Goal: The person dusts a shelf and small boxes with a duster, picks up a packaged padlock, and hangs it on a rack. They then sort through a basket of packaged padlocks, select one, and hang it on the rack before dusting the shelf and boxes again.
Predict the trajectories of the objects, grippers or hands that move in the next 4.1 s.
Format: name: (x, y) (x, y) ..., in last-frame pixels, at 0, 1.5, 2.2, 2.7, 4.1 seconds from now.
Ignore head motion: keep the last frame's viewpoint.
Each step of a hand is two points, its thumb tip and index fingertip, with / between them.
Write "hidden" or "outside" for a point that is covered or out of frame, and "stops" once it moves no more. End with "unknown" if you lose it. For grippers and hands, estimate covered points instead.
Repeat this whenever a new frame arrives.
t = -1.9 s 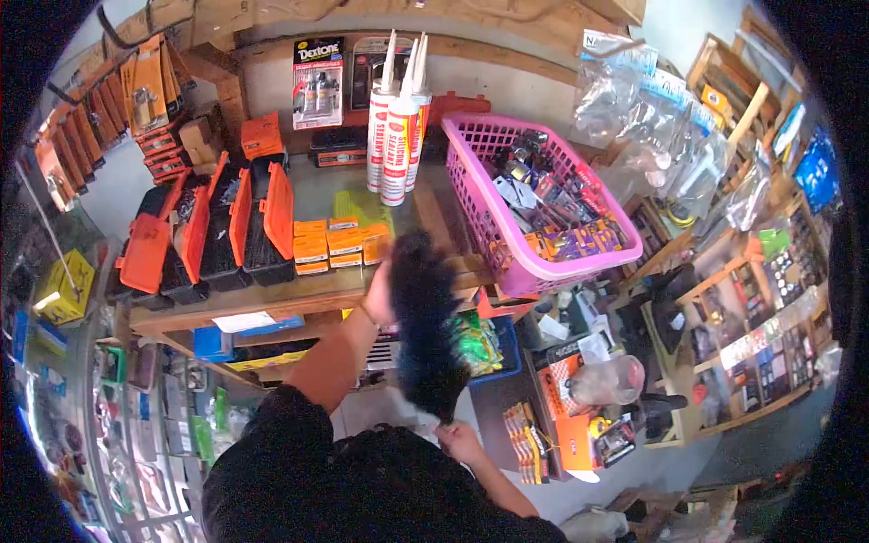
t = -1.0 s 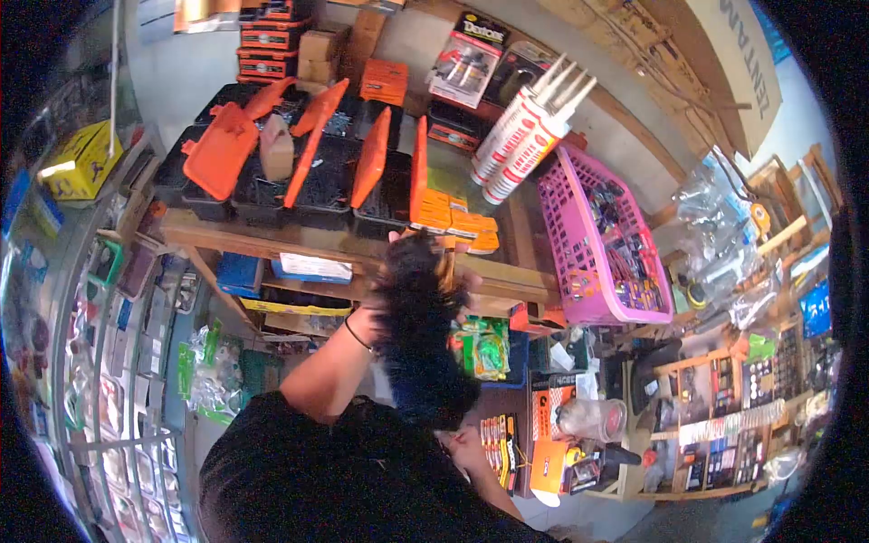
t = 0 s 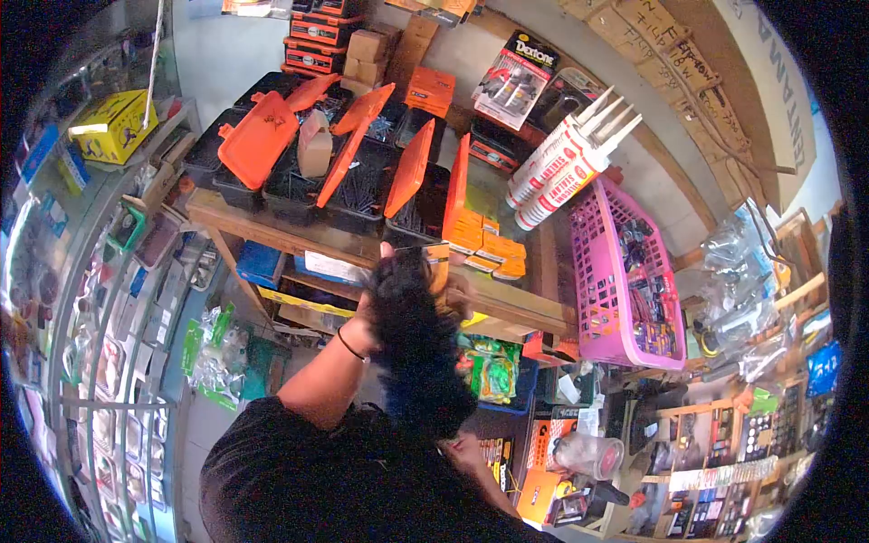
black feather duster with pink handle: (418, 350) (364, 347) (379, 324) (367, 325) (399, 335)
brass padlock on orange card: (432, 271) (294, 275) (284, 305) (269, 306) (346, 346)
left hand: (376, 243)/(457, 257) (274, 277)/(306, 256) (238, 273)/(307, 244) (226, 274)/(303, 246) (295, 318)/(383, 279)
right hand: (435, 442)/(440, 442) (421, 442)/(420, 437) (411, 430)/(419, 437) (401, 430)/(416, 437) (445, 430)/(452, 430)

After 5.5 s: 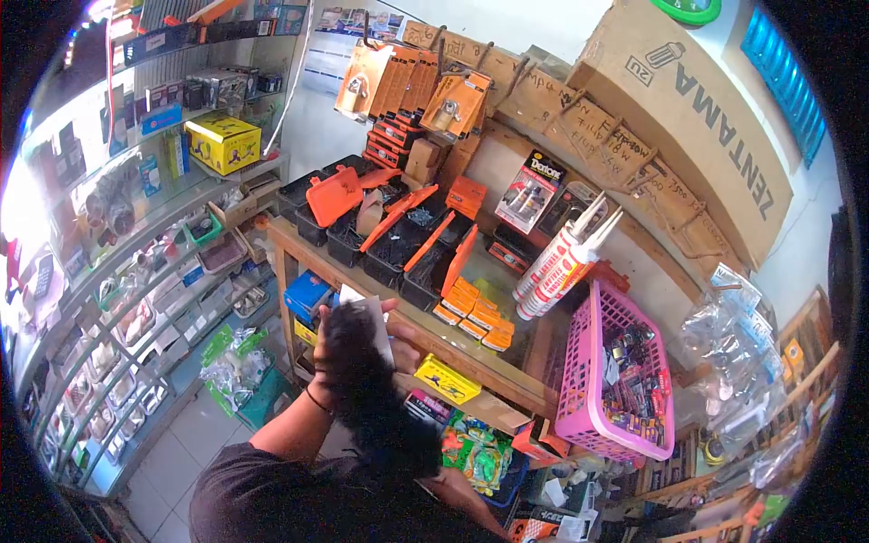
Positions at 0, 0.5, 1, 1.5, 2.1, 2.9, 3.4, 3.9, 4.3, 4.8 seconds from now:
black feather duster with pink handle: (375, 398) (367, 399) (370, 400) (367, 394) (367, 402) (382, 388) (416, 384) (424, 382) (391, 397) (391, 399)
brass padlock on orange card: (372, 330) (368, 327) (361, 321) (353, 317) (359, 326) (363, 335) (366, 340) (381, 346) hidden hidden
left hand: (319, 305)/(393, 306) (322, 302)/(394, 305) (314, 300)/(388, 300) (304, 304)/(373, 299) (314, 308)/(386, 306) (308, 306)/(376, 302) (340, 301)/(403, 298) (366, 311)/(417, 305) (365, 314)/(427, 315) (359, 311)/(419, 310)
right hand: (417, 482)/(428, 484) (406, 485)/(412, 487) (402, 479)/(409, 484) (405, 479)/(418, 485) (410, 481)/(423, 488) (418, 481)/(435, 486) (436, 479)/(451, 492) (437, 480)/(450, 494) (432, 487)/(445, 498) (437, 485)/(442, 498)

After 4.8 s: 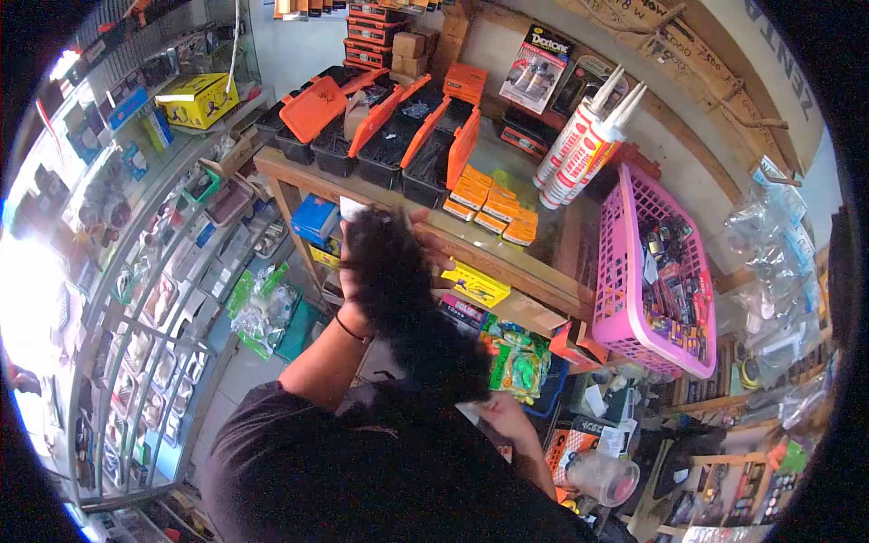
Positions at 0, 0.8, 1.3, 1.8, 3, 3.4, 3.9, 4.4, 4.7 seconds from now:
black feather duster with pink handle: (411, 312) (442, 295) (512, 307) (573, 280) (579, 257) stops
brass padlock on orange card: hidden (384, 261) (375, 255) (384, 284) (423, 275) (400, 284) (381, 261) (370, 19) outside
left hand: (345, 222)/(416, 209) (351, 224)/(417, 210) (342, 223)/(397, 215) (345, 248)/(411, 248) (419, 269)/(425, 242) (399, 276)/(404, 256) (380, 251)/(389, 229) (322, 102)/(317, 39) (310, 31)/outside
right hand: (469, 404)/(477, 418) (471, 404)/(481, 413) (510, 414)/(517, 426) (568, 339)/(545, 345) (437, 331)/(449, 308) (394, 331)/(413, 269) (374, 301)/(393, 245) (379, 86)/outside (372, 14)/outside

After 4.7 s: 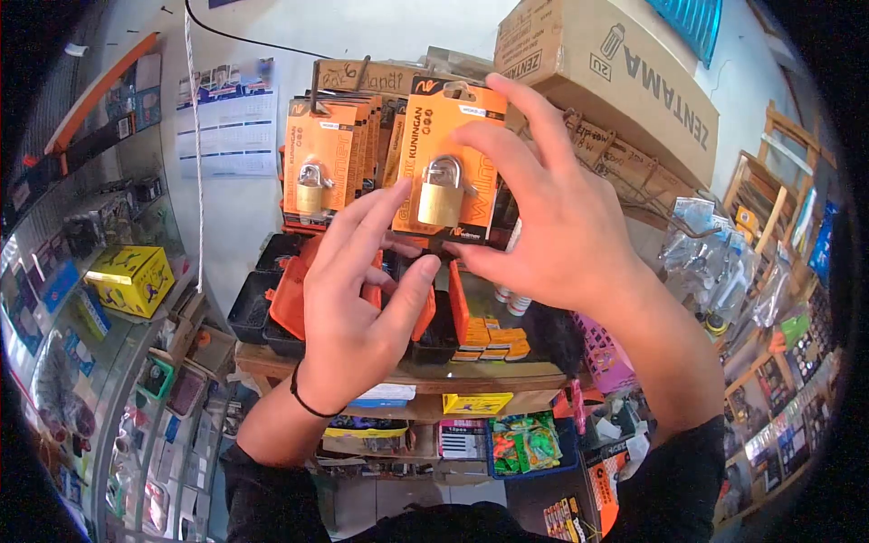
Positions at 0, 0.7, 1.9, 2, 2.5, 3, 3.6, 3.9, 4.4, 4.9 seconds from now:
brass padlock on orange card: (449, 160) (423, 174) (420, 156) (420, 156) (420, 156) (420, 156) (420, 156) (420, 156) hidden hidden
left hand: (425, 268)/(401, 185) (404, 302)/(379, 228) (433, 367)/(435, 329) (438, 387)/(441, 356) (381, 536)/(386, 532) (421, 492)/(418, 490) (657, 346)/(660, 342) (642, 355)/(635, 346) (637, 356)/(620, 357) (636, 357)/(618, 359)
right hand: (487, 248)/(473, 147) (442, 237)/(440, 157) (449, 307)/(442, 238) (462, 394)/(447, 335) (504, 537)/(499, 534) (532, 489)/(531, 491) (647, 429)/(635, 431) (668, 343)/(669, 341) (640, 334)/(640, 327) (647, 332)/(642, 325)

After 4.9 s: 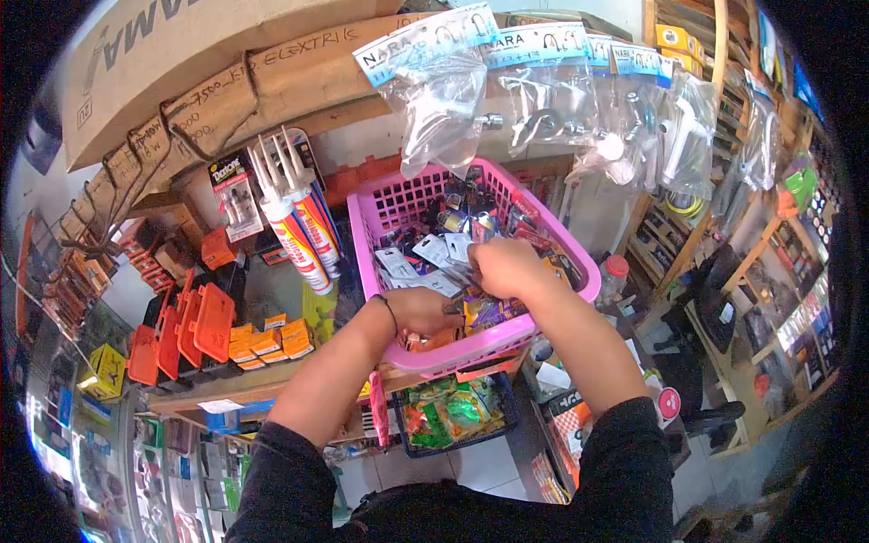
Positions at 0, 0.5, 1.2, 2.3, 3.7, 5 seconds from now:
small padlock on orange card: (441, 330) (435, 334) (451, 313) (442, 275) (460, 251) (276, 493)
left hand: (464, 324)/(446, 325) (437, 328)/(436, 322) (437, 312)/(442, 298) (426, 270)/(428, 259) (395, 245)/(406, 245) (246, 483)/(287, 496)
right hand: (488, 274)/(482, 262) (494, 271)/(491, 260) (494, 265)/(494, 259) (456, 251)/(457, 240) (473, 214)/(467, 220) (277, 481)/(273, 477)

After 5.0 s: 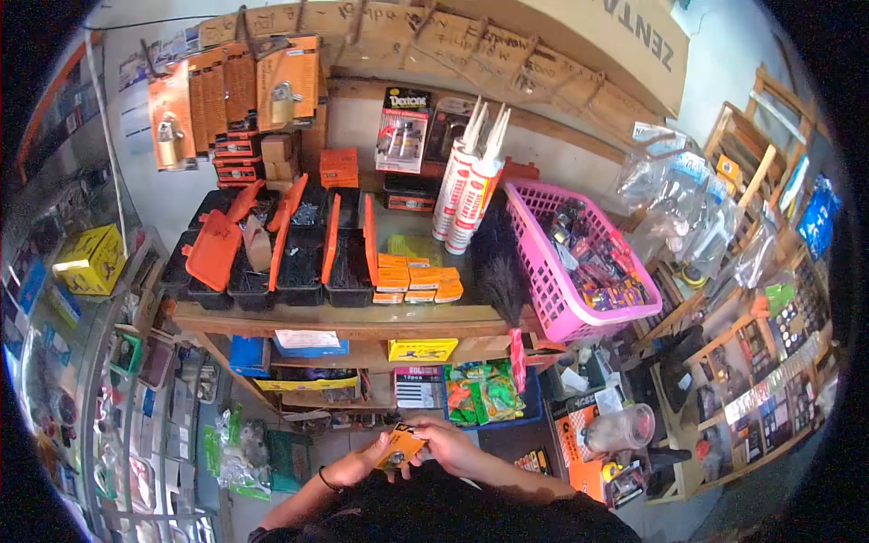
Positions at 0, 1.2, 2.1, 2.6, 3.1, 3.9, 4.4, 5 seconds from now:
black feather duster with pink handle: (504, 282) (504, 282) (501, 280) (489, 325) (351, 444) (321, 436) (323, 447) (343, 429)
small padlock on orange card: (399, 447) (409, 449) (348, 459) (332, 455) hidden hidden (257, 409) hidden
left hand: (384, 434)/(417, 448) (397, 436)/(421, 449) (325, 447)/(362, 445) (308, 441)/(345, 435) (298, 413)/(298, 390) (229, 419)/(261, 393) (223, 419)/(259, 396) (230, 431)/(271, 389)
right hand: (416, 430)/(401, 427) (426, 435)/(413, 432) (512, 336)/(519, 342) (477, 413)/(478, 421) (430, 484)/(435, 475) (393, 479)/(403, 466) (402, 475)/(401, 467) (421, 472)/(421, 465)

